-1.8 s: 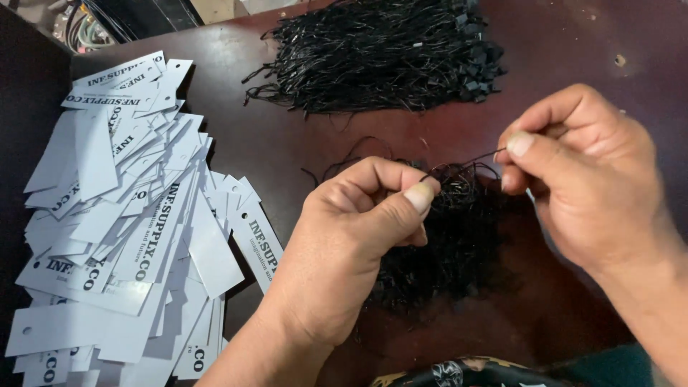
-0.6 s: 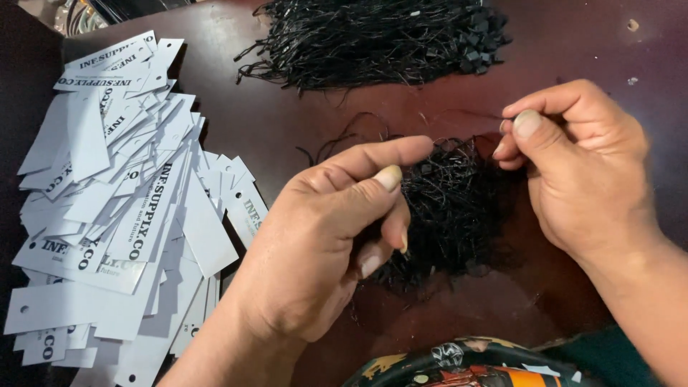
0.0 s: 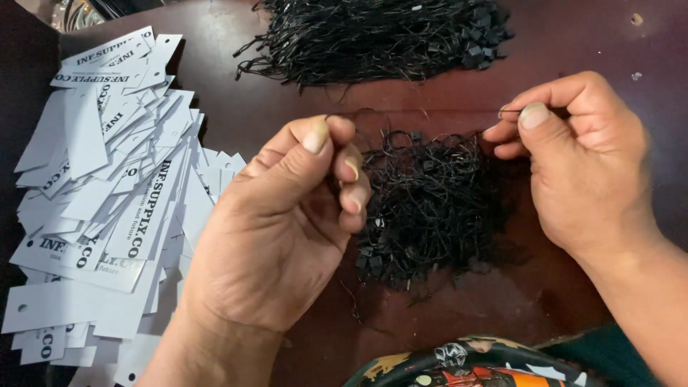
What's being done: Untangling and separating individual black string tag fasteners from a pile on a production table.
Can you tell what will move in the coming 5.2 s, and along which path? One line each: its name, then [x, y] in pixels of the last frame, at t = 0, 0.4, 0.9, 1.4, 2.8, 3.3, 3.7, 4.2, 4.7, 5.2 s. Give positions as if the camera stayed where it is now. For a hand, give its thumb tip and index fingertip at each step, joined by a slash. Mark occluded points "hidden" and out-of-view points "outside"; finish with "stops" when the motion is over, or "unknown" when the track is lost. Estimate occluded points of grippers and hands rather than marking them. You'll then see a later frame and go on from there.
black string tag fastener: [417, 111] [415, 123] [408, 48] [390, 18] hidden hidden hidden hidden hidden hidden
black string tag fastener: hidden hidden hidden hidden hidden hidden [483, 198] [458, 158] [475, 172] [473, 163]
left hand: [320, 131]/[342, 137] [292, 139]/[303, 153] [282, 78]/[290, 88] [275, 35]/[269, 48] [394, 242]/[396, 233] [401, 244]/[391, 233] [455, 223]/[465, 130] [430, 169]/[436, 182] [473, 184]/[458, 122] [456, 175]/[451, 132]
right hand: [528, 102]/[516, 110] [535, 99]/[533, 103] outside/[544, 6] unknown

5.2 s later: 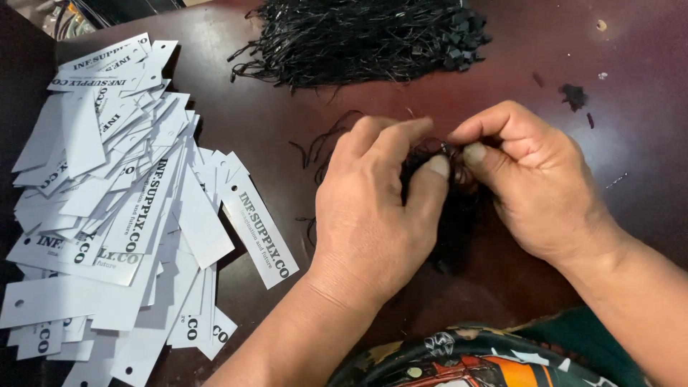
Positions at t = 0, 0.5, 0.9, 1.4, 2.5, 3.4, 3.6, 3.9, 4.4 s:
black string tag fastener: [451, 157] [448, 150] [468, 147] [454, 141] [427, 119] [427, 126] [415, 124] [424, 127] [435, 137]
left hand: [434, 166]/[430, 127] [402, 169]/[418, 146] [445, 174]/[449, 192] [457, 147]/[466, 153] [392, 124]/[402, 143] [397, 133]/[413, 154] [412, 153]/[427, 175] [403, 154]/[421, 171] [393, 155]/[395, 175]
right hand: [464, 150]/[455, 140] [461, 151]/[465, 134] [479, 128]/[480, 109] [458, 133]/[466, 116] [488, 111]/[485, 111] [488, 117]/[482, 128] [479, 126]/[472, 136] [503, 102]/[488, 117] [518, 92]/[500, 110]

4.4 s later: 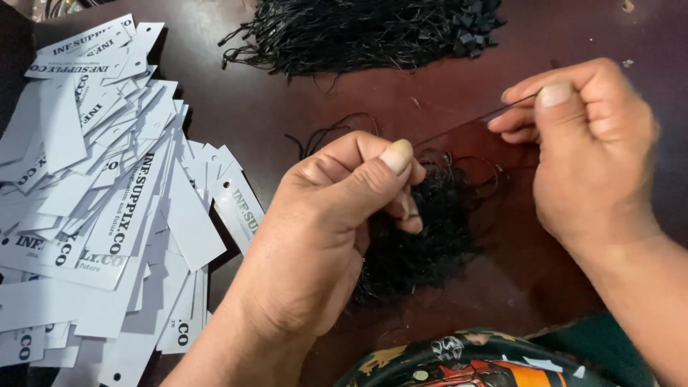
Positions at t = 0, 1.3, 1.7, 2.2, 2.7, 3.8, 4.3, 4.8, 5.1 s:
black string tag fastener: [449, 130] [453, 157] [449, 132] [427, 124] [420, 131] [420, 125] [452, 144] [485, 160] [456, 126]
left hand: [403, 152]/[405, 175] [436, 144]/[441, 181] [410, 124]/[428, 157] [374, 116]/[399, 131] [389, 137]/[405, 154] [402, 122]/[424, 144] [436, 145]/[443, 173] [469, 161]/[478, 188] [409, 140]/[425, 172]
right hand: [543, 80]/[521, 99] [457, 158]/[461, 99] [490, 131]/[484, 133] [482, 139]/[479, 132] [534, 103]/[532, 89] [490, 148]/[513, 49] [464, 153]/[468, 99] [489, 132]/[488, 150] [506, 108]/[503, 113]

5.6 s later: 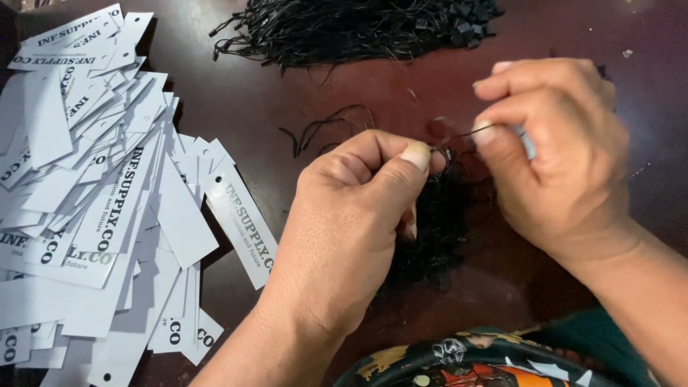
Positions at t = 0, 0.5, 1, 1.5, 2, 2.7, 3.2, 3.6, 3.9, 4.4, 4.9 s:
black string tag fastener: [457, 135] [464, 136] [467, 123] [464, 137] [463, 147] [449, 150] [454, 145] [436, 123] [452, 145] [460, 122] [433, 117]
left hand: [419, 147]/[438, 173] [412, 161]/[414, 193] [425, 125]/[430, 163] [413, 133]/[419, 184] [431, 140]/[440, 173] [396, 137]/[412, 163] [423, 137]/[434, 172] [361, 130]/[367, 166] [422, 137]/[427, 158] [442, 121]/[450, 147] [391, 147]/[400, 169]
right hand: [488, 121]/[494, 121] [518, 97]/[512, 106] [498, 109]/[498, 116] [496, 106]/[501, 118] [469, 132]/[470, 143] [467, 135]/[467, 138] [464, 138]/[465, 140] [497, 110]/[495, 118] [463, 134]/[464, 135] [476, 126]/[472, 127] [489, 110]/[493, 120]

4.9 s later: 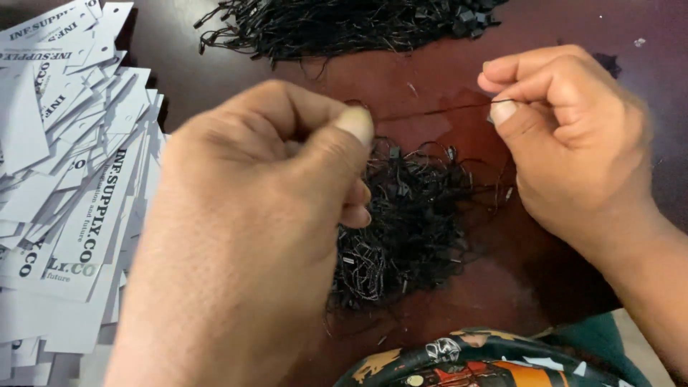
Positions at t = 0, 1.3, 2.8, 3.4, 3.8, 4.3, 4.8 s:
black string tag fastener: [435, 112] [467, 119] [479, 122] [437, 107] [451, 126] [469, 105] [433, 67]
left hand: [391, 146]/[401, 171] [415, 159]/[414, 213] [408, 150]/[418, 173] [349, 121]/[367, 125] [371, 142]/[376, 174] [436, 99]/[450, 129] [327, 137]/[341, 166]
right hand: [495, 103]/[499, 114] [536, 92]/[525, 100] [532, 91]/[514, 90] [512, 96]/[514, 98] [525, 94]/[523, 86] [512, 95]/[521, 92] [512, 92]/[520, 92]

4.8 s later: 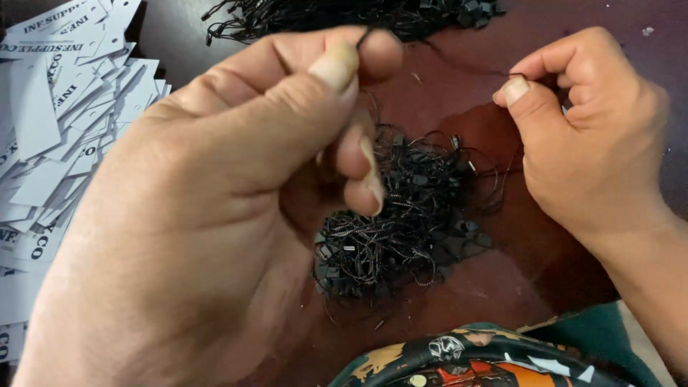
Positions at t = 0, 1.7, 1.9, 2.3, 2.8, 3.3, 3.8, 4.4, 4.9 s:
black string tag fastener: [435, 52] hidden hidden hidden outside outside outside hidden hidden
left hand: [329, 116]/[343, 145] outside/[194, 4] outside/[205, 8] outside/[224, 17] outside/[244, 10] [258, 0]/[259, 21] [255, 8]/[263, 22] [233, 1]/outside [395, 168]/[371, 150]
right hand: [515, 80]/[524, 80] [448, 10]/outside outside outside outside outside outside [503, 102]/[500, 60] [501, 157]/[497, 127]

